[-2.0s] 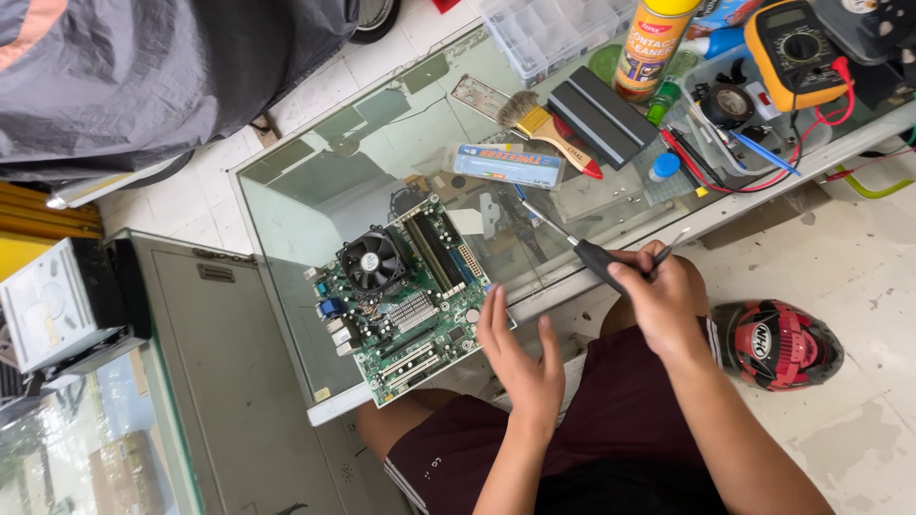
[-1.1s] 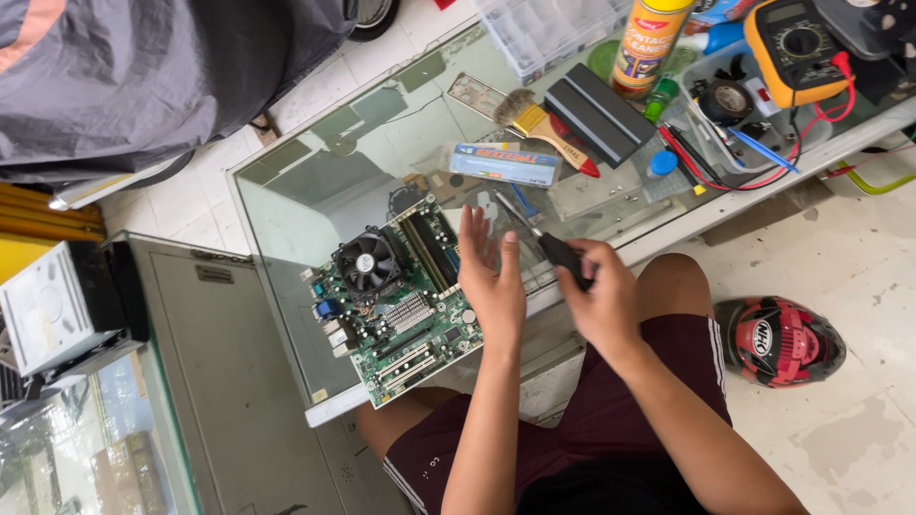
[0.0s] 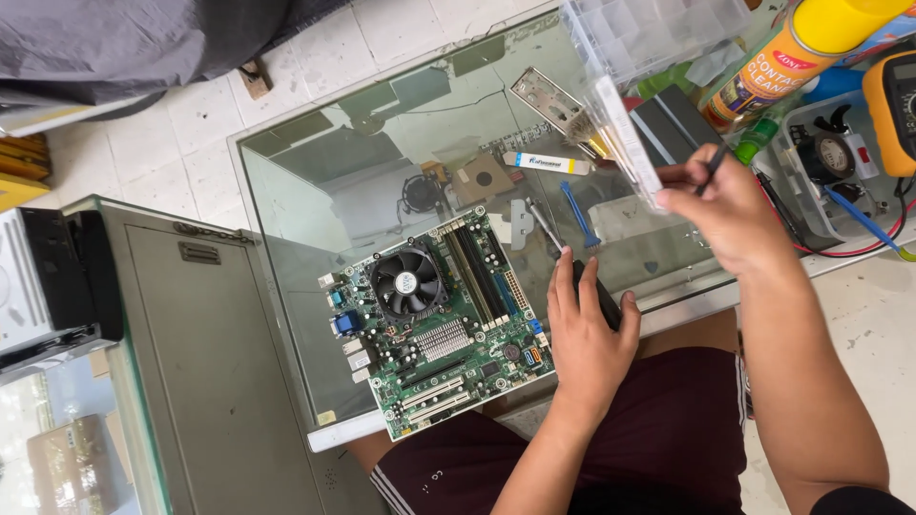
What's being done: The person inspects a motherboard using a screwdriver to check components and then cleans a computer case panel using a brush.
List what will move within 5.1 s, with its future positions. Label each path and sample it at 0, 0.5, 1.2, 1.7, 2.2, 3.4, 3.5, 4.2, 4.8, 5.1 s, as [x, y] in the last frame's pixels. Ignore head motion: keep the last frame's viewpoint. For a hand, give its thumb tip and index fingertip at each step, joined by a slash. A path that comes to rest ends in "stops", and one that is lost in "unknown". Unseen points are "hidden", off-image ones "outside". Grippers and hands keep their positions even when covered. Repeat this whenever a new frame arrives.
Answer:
large black-handled screwdriver: [568, 259] [562, 259] [564, 265] [566, 270] [567, 277] [563, 275] [564, 275] [564, 276] [570, 279] [569, 285]
small screwdriver with pink cap: [711, 167] [758, 139] [668, 4] [714, 50] [765, 101] [768, 114] [774, 112] hidden hidden [828, 274]
flat plastic case with blue label: [628, 143] [664, 124] [642, 19] stops
black and grey box: [676, 129] [676, 129] [676, 129] [671, 130] [697, 135] [682, 168] stops
wooden paintbrush with red tip: [595, 140] [595, 140] [595, 140] [595, 140] [595, 140] [701, 127] [709, 115] [704, 146] stops
metal I/O shield plate: [551, 103] [551, 103] [551, 103] [551, 103] [551, 103] [551, 103] [551, 103] [555, 109] [606, 140] [610, 161]
left hand: [625, 295]/[595, 261] [620, 293]/[590, 262] [596, 302]/[594, 267] [610, 302]/[597, 271] [610, 303]/[597, 276] [612, 304]/[597, 276] [612, 303]/[598, 276] [610, 306]/[594, 280] [610, 306]/[595, 278] [606, 314]/[590, 277]
right hand: [659, 200]/[699, 184] [714, 167]/[693, 141] [639, 41]/[668, 9] [674, 174]/[714, 138] [718, 144]/[749, 127] [725, 146]/[755, 143] [727, 145]/[756, 138] [584, 148]/[600, 130] [626, 161]/[650, 151] [800, 280]/[793, 285]

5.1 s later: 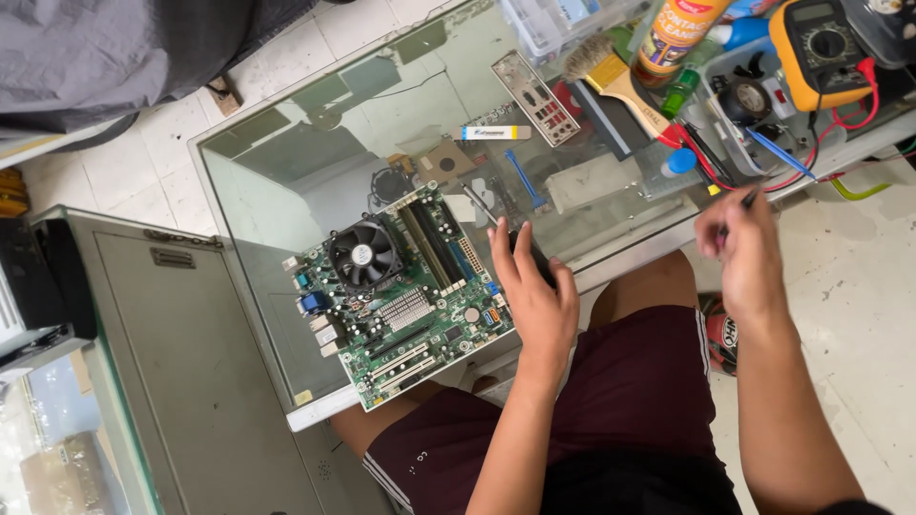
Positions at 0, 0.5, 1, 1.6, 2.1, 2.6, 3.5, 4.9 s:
large black-handled screwdriver: [510, 236] [525, 246] [525, 246] [547, 236] [582, 211] [591, 213] stops
small screwdriver with pink cap: [747, 202] [659, 305] [580, 370] [474, 446] [479, 435] [447, 428] [388, 417] [330, 391]
green motherboard with fan: [401, 295] [401, 295] [401, 295] [401, 295] [401, 295] [400, 287] [393, 246] [399, 245]
left hand: [548, 262]/[529, 228] [624, 308]/[617, 286] [554, 353]/[555, 353] [457, 418]/[469, 412] [460, 406]/[468, 400] [375, 405]/[369, 408] [356, 389]/[353, 353] [284, 366]/[294, 364]
right hand: [724, 211]/[719, 217] [661, 312]/[644, 322] [597, 353]/[580, 346] [573, 257]/[566, 231] [593, 244]/[602, 228] [513, 330]/[502, 318] [497, 276]/[490, 268] [518, 285]/[520, 280]

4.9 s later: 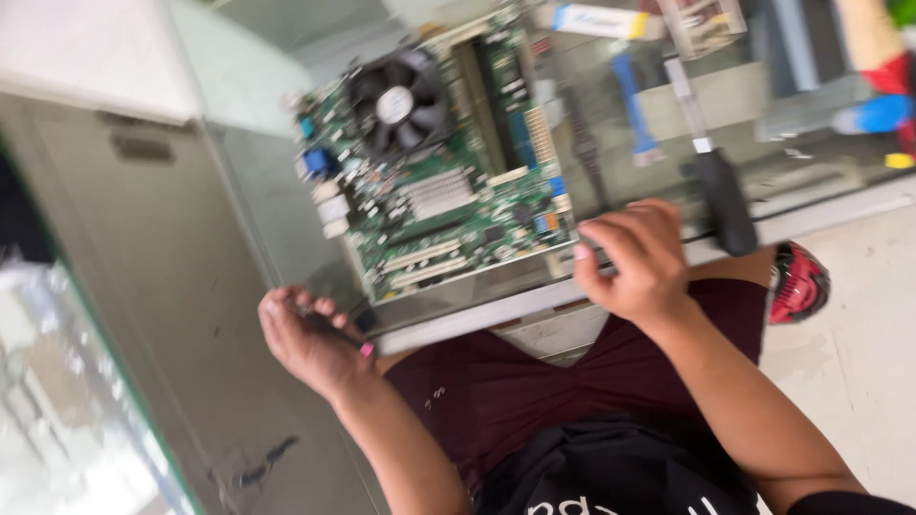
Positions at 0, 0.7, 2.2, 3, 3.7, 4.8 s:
small screwdriver with pink cap: [332, 330] [335, 319] [343, 284] [340, 287] [343, 277] [352, 276]
left hand: [276, 300]/[288, 296] [285, 294]/[294, 293] [293, 252]/[296, 262] [288, 247]/[291, 254] [290, 246]/[292, 256] [298, 242]/[299, 252]
right hand: [585, 240]/[585, 230] [625, 252]/[620, 260] [599, 226]/[597, 221] [594, 234]/[584, 223] [606, 237]/[598, 230] [606, 230]/[604, 225]

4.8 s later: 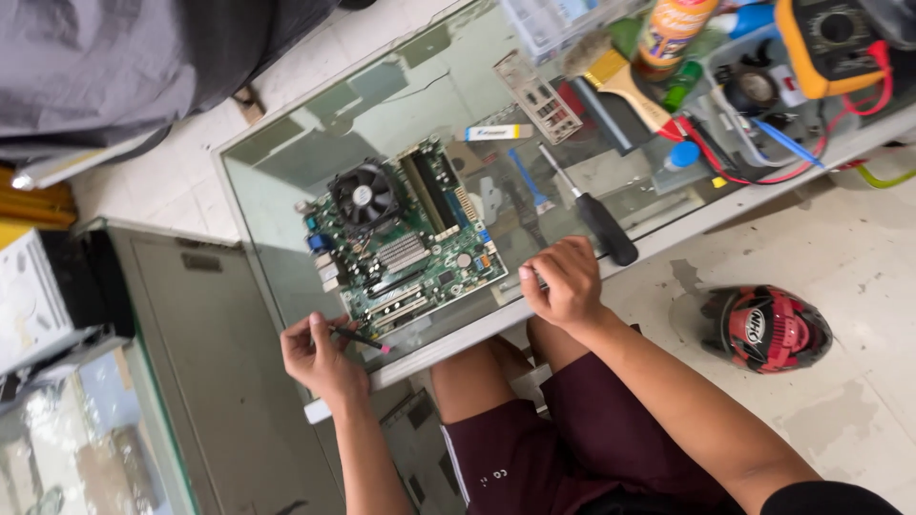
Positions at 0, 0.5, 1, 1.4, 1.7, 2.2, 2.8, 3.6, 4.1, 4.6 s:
large black-handled screwdriver: [588, 207] [588, 207] [588, 207] [588, 207] [588, 207] [588, 207] [588, 207] [696, 177] [583, 215] [575, 208]
small screwdriver with pink cap: [353, 336] [357, 325] [362, 325] [353, 329] [344, 247] [491, 282] [546, 252] [550, 263] [540, 255] [540, 255]
small white, blue and yellow packet: [498, 132] [498, 132] [498, 132] [498, 132] [498, 132] [498, 132] [498, 132] [498, 132] [520, 125] [457, 90]
left hand: [313, 313]/[314, 321] [314, 309]/[319, 313] [316, 310]/[320, 314] [301, 306]/[305, 310] [292, 228]/[293, 230] [427, 284]/[414, 265] [459, 256]/[434, 230] [543, 224]/[533, 205] [497, 140]/[509, 112] [463, 102]/[450, 94]
right hand: [523, 269]/[528, 269] [529, 255]/[533, 268] [525, 258]/[533, 270] [523, 256]/[535, 269] [529, 253]/[537, 266] [534, 281]/[528, 265] [550, 257]/[560, 253] [700, 202]/[710, 168] [586, 230]/[600, 198] [630, 225]/[639, 205]

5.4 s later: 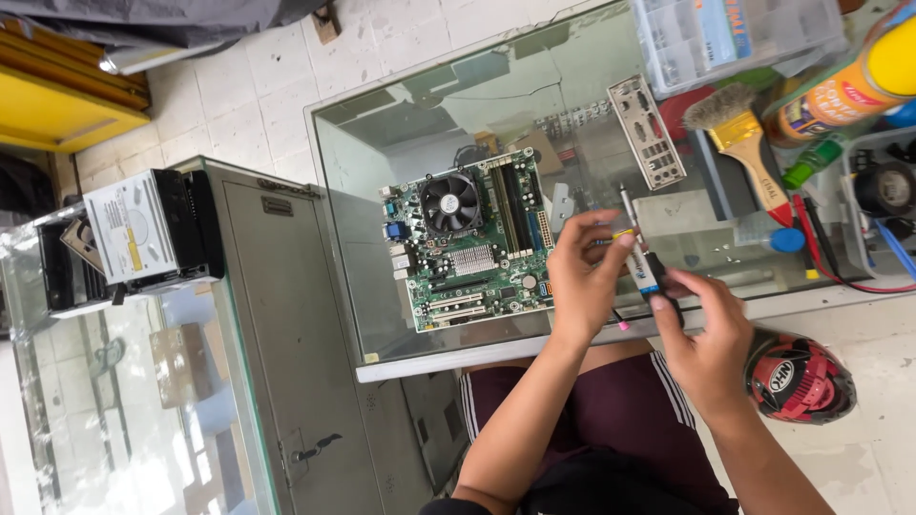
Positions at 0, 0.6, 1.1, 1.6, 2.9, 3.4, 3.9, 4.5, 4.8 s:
green motherboard with fan: [472, 240] [472, 240] [472, 243] [449, 233] [436, 273] [443, 281] [420, 292] [430, 279] [424, 283]
small white, blue and yellow packet: [638, 262] [701, 43] [669, 53] [669, 53] [669, 53] [669, 53] [669, 53] hidden hidden
left hand: [629, 237]/[617, 218] [475, 255]/[440, 180] [463, 241]/[460, 147] [440, 236]/[418, 133] [430, 284]/[438, 195] [438, 285]/[438, 189] [334, 307]/[303, 287] [342, 289]/[316, 279] [335, 294]/[317, 278]
right hand: [660, 298]/[670, 275] [714, 55]/[719, 46] [633, 190]/[640, 176] [596, 340]/[602, 319] [547, 377]/[547, 356] [544, 367]/[544, 347] [451, 296]/[459, 262] [400, 271]/[391, 221] [394, 274]/[391, 220]

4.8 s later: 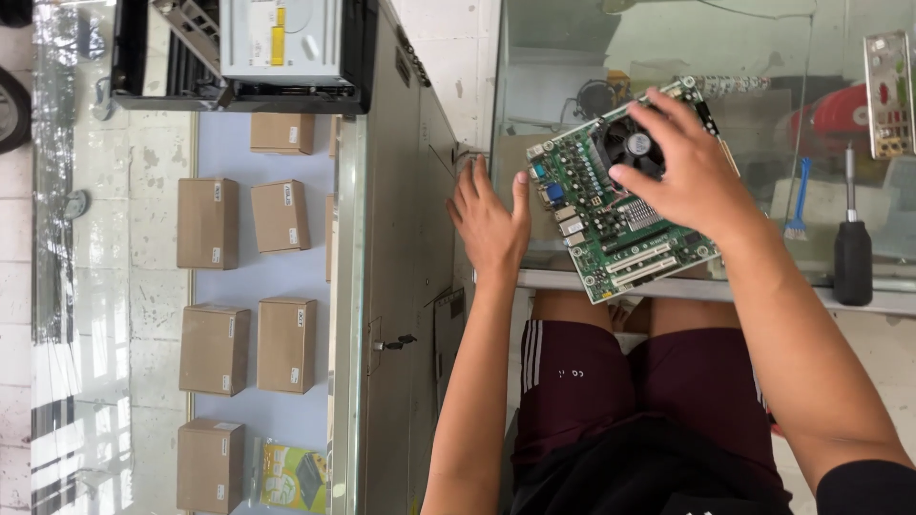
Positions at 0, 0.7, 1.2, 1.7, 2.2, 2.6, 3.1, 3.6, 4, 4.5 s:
green motherboard with fan: [634, 190] [656, 191] [662, 198] [659, 196] [657, 195] [654, 196] [654, 201] [653, 204] [646, 204] [644, 224]
left hand: [522, 176]/[480, 156] [559, 203]/[520, 176] [595, 221]/[555, 159] [589, 213]/[556, 154] [587, 212]/[555, 153] [586, 212]/[555, 153] [587, 216]/[557, 155] [586, 217]/[556, 153] [575, 215]/[542, 168] [581, 251]/[542, 202]
right hand: [623, 167]/[636, 104] [792, 297]/[801, 286] [711, 362]/[742, 329] [694, 315]/[726, 308] [697, 312]/[725, 318] [702, 311]/[727, 318] [719, 323]/[718, 304] [689, 238]/[699, 208] [701, 216]/[738, 186] [716, 203]/[731, 193]

